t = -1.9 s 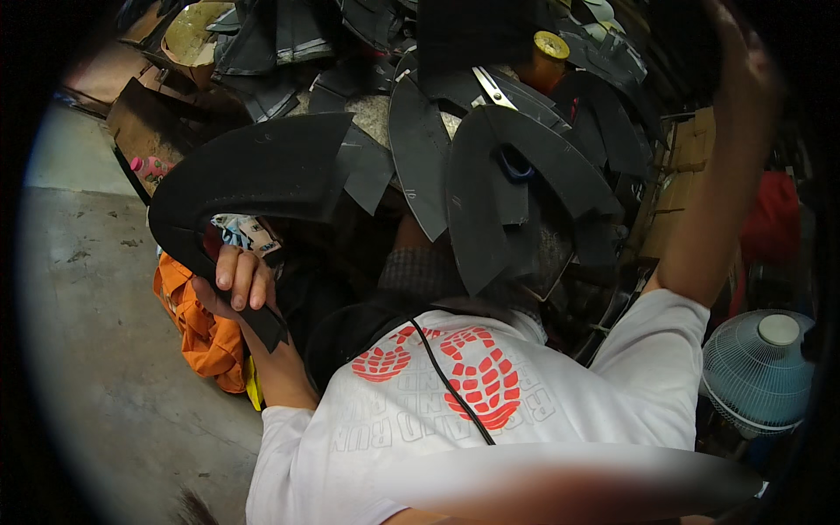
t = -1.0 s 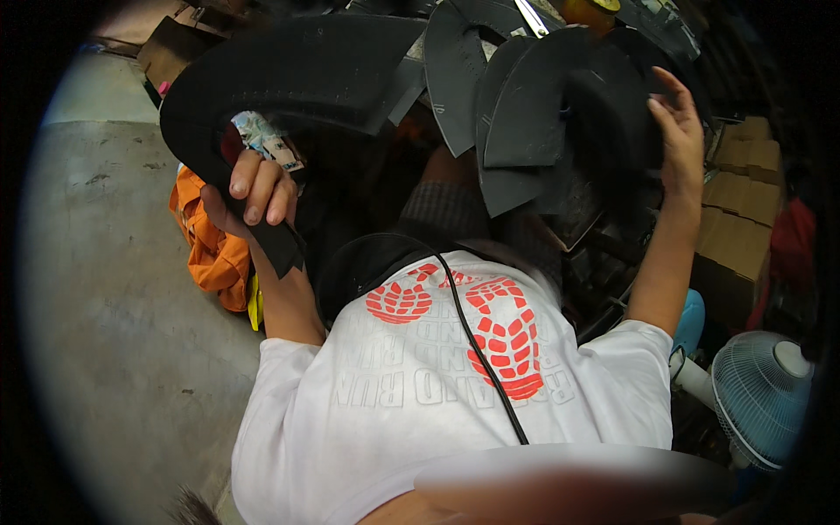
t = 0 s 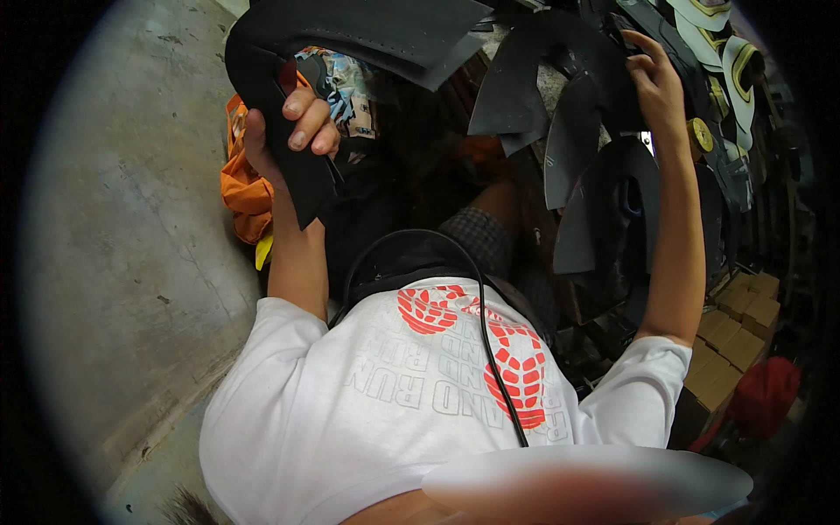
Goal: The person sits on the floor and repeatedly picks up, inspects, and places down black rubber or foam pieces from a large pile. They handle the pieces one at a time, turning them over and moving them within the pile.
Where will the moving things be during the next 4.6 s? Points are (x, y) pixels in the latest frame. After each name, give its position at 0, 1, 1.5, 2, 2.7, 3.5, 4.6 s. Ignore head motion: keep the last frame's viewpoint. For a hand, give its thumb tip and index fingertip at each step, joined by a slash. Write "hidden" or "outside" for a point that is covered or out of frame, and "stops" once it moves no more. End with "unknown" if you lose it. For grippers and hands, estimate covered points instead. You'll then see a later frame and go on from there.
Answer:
stack of black U-shaped shoe uppers: (295, 20) (402, 12) (485, 65) (489, 49) (503, 42) (488, 40) (433, 18)
black U-shaped shoe upper: (558, 39) (602, 68) hidden hidden hidden hidden hidden
black U-shaped shoe upper: hidden hidden hidden hidden (795, 289) (745, 226) (691, 146)
black U-shaped shoe upper: (619, 157) (619, 157) (619, 157) (619, 157) (619, 157) (619, 157) (637, 128)
left hand: (251, 122)/(298, 54) (314, 83)/(366, 70) (444, 87)/(491, 121) (416, 76)/(469, 108) (396, 80)/(451, 89) (381, 83)/(453, 59) (331, 84)/(397, 53)
right hand: (633, 61)/(627, 30) (655, 107)/(670, 74) (610, 77)/(636, 20) unknown

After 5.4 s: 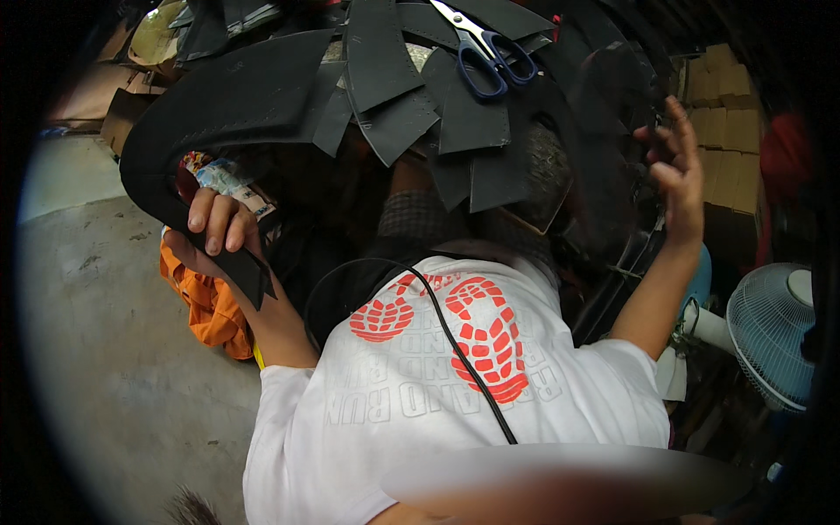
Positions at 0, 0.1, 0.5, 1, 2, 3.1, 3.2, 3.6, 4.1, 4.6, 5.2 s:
stack of black U-shaped shoe uppers: (190, 112) (188, 113) (182, 120) (188, 117) (167, 144) (182, 128) (185, 126) (205, 122) (196, 122) (175, 147) (141, 188)
blue-handled scissors: (480, 43) (480, 43) (480, 43) (480, 43) (453, 65) (438, 84) stops
black U-shaped shoe upper: (383, 26) (383, 26) (383, 26) (383, 26) (383, 26) outside outside (539, 46) (569, 19) outside (375, 25)
black U-shaped shoe upper: (610, 92) (569, 122) (555, 132) (534, 105) (525, 113) stops
left hand: (169, 243)/(187, 170) (171, 244)/(186, 161) (170, 247)/(182, 165) (169, 241)/(184, 157) (167, 249)/(179, 186) (171, 249)/(183, 168) (172, 246)/(184, 166) (186, 232)/(197, 171) (188, 225)/(207, 178) (178, 242)/(173, 189) (156, 284)/(153, 233)
right hand: (655, 168)/(668, 103) (618, 184)/(635, 115) (603, 198)/(625, 131) (558, 119)/(580, 61) (480, 103)/(463, 43) unknown

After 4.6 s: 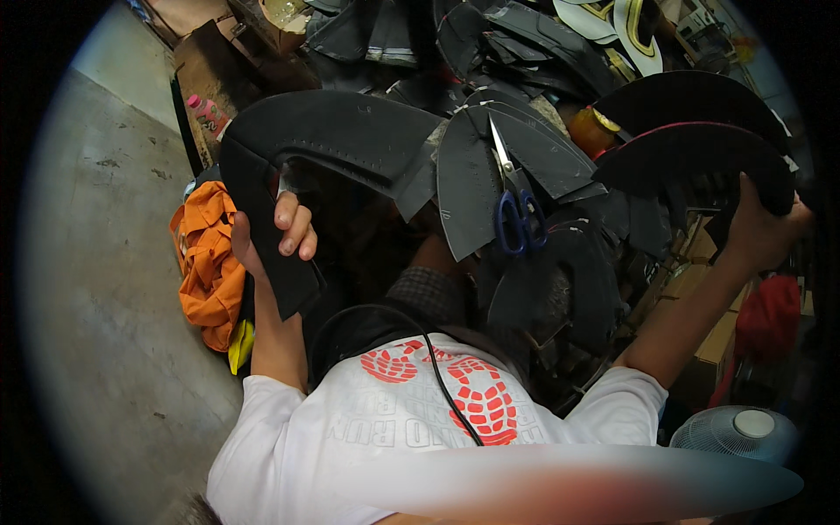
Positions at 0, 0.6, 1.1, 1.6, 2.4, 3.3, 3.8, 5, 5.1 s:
stack of black U-shaped shoe uppers: (282, 129) (232, 143) (290, 132) (357, 125) (410, 112) (326, 104) (357, 99) (353, 107) (354, 109)
black U-shaped shoe upper: (702, 147) (472, 114) (499, 122) (499, 122) (499, 122) hidden hidden hidden hidden
black U-shaped shoe upper: (630, 173) (630, 173) (630, 173) (630, 173) (630, 173) (596, 132) (539, 144) stops
stack of long black panels: hidden hidden hidden hidden hidden hidden (634, 199) (720, 176) (723, 179)
left hand: (235, 216)/(260, 166) (194, 242)/(223, 194) (243, 220)/(286, 168) (288, 201)/(350, 159) (333, 184)/(394, 143) (267, 198)/(331, 137) (284, 197)/(353, 145) (285, 194)/(337, 139) (284, 191)/(335, 137)
right hand: (740, 161)/(795, 174) (492, 136)/(510, 52) (506, 145)/(547, 62) (580, 216)/(625, 148) (646, 200)/(668, 167) (644, 184)/(674, 147) (673, 195)/(695, 167) (720, 169)/(758, 168) (722, 170)/(759, 176)

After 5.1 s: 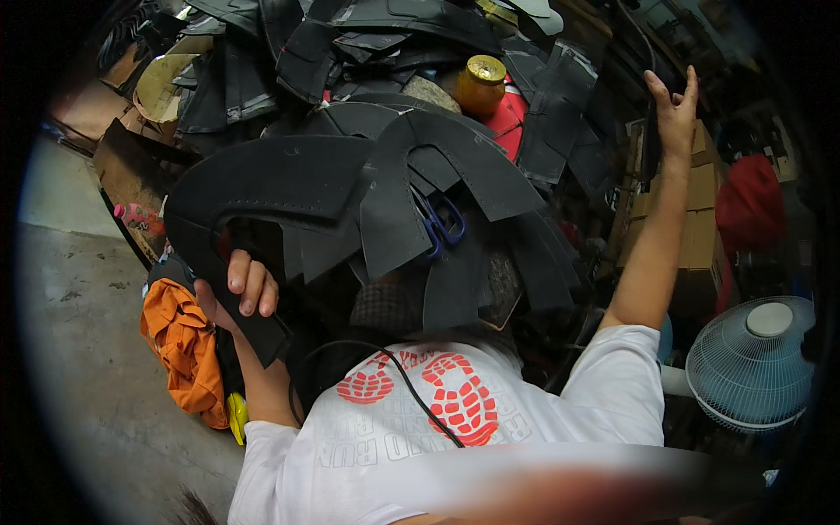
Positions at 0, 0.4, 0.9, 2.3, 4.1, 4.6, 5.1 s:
stack of black U-shaped shoe uppers: (223, 184) (225, 195) (216, 197) (219, 188) (174, 220) (210, 198) (219, 187)
stack of long black panels: (643, 81) (559, 90) (547, 93) (620, 83) (464, 173) (420, 179) (420, 179)
stack of long black panels: hidden hidden hidden hidden hidden (536, 55) (559, 67)
left hand: (196, 282)/(217, 217) (197, 297)/(220, 228) (195, 296)/(221, 231) (187, 294)/(210, 233) (170, 333)/(179, 263) (187, 307)/(204, 239) (185, 298)/(213, 236)
right hand: (638, 73)/(684, 64) (534, 91)/(591, 68) (530, 104)/(573, 62) (614, 99)/(672, 91) (484, 131)/(510, 54) (539, 88)/(561, 45) (582, 94)/(598, 56)

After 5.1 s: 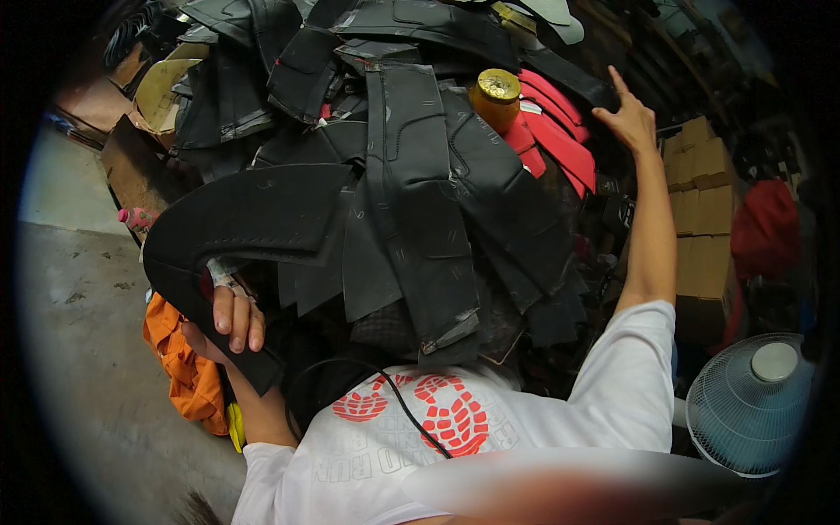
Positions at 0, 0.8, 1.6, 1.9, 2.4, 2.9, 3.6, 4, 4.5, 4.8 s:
stack of black U-shaped shoe uppers: (210, 217) (192, 225) (172, 247) (176, 245) (188, 237) (196, 251) (176, 227) (208, 205) stops
stack of long black panels: (577, 79) (583, 84) (568, 99) (549, 101) (542, 105) (564, 104) (451, 161) (451, 151) stops
left hand: (181, 328)/(205, 269) (168, 333)/(198, 313) (168, 359)/(183, 293) (169, 362)/(180, 303) (175, 357)/(192, 282) (182, 353)/(196, 288) (179, 360)/(181, 278) (196, 333)/(212, 256) (200, 321)/(226, 260) (196, 321)/(218, 280)
right hand: (601, 108)/(619, 68) (587, 110)/(623, 80) (562, 101)/(614, 95) (550, 103)/(594, 71) (575, 110)/(614, 100) (572, 99)/(609, 59) (512, 149)/(521, 68) (524, 143)/(553, 100) (542, 126)/(558, 83) (522, 133)/(552, 80)

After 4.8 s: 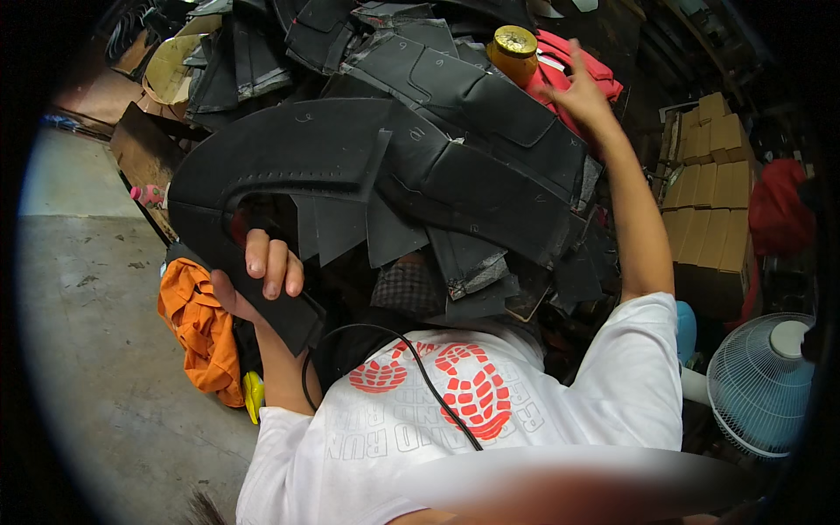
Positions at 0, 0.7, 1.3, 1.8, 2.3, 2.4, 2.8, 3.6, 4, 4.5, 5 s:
stack of black U-shaped shoe uppers: (234, 155) (232, 154) (232, 158) (236, 148) (260, 139) (271, 133) (272, 129) (213, 135) (183, 174) (194, 162) (193, 173)
amber jar with gold lid: (513, 55) (540, 32) (561, 20) (605, 27) (671, 305) (665, 331) (629, 337) hidden hidden hidden hidden
left hand: (212, 275)/(236, 229) (207, 280)/(229, 219) (213, 276)/(240, 207) (202, 278)/(223, 213) (201, 255)/(230, 182) (204, 253)/(234, 179) (203, 256)/(231, 180) (186, 269)/(211, 200) (179, 313)/(179, 256) (179, 304)/(211, 287) (187, 303)/(191, 248)
right hand: (542, 95)/(569, 44) (537, 37)/(577, 4) (548, 17)/(600, 3) (593, 27)/(632, 21) (666, 301)/(693, 292) (662, 322)/(688, 323) (628, 337)/(657, 325) (641, 278)/(662, 251) (520, 76)/(530, 46) (575, 60)/(558, 28) (538, 101)/(523, 50)

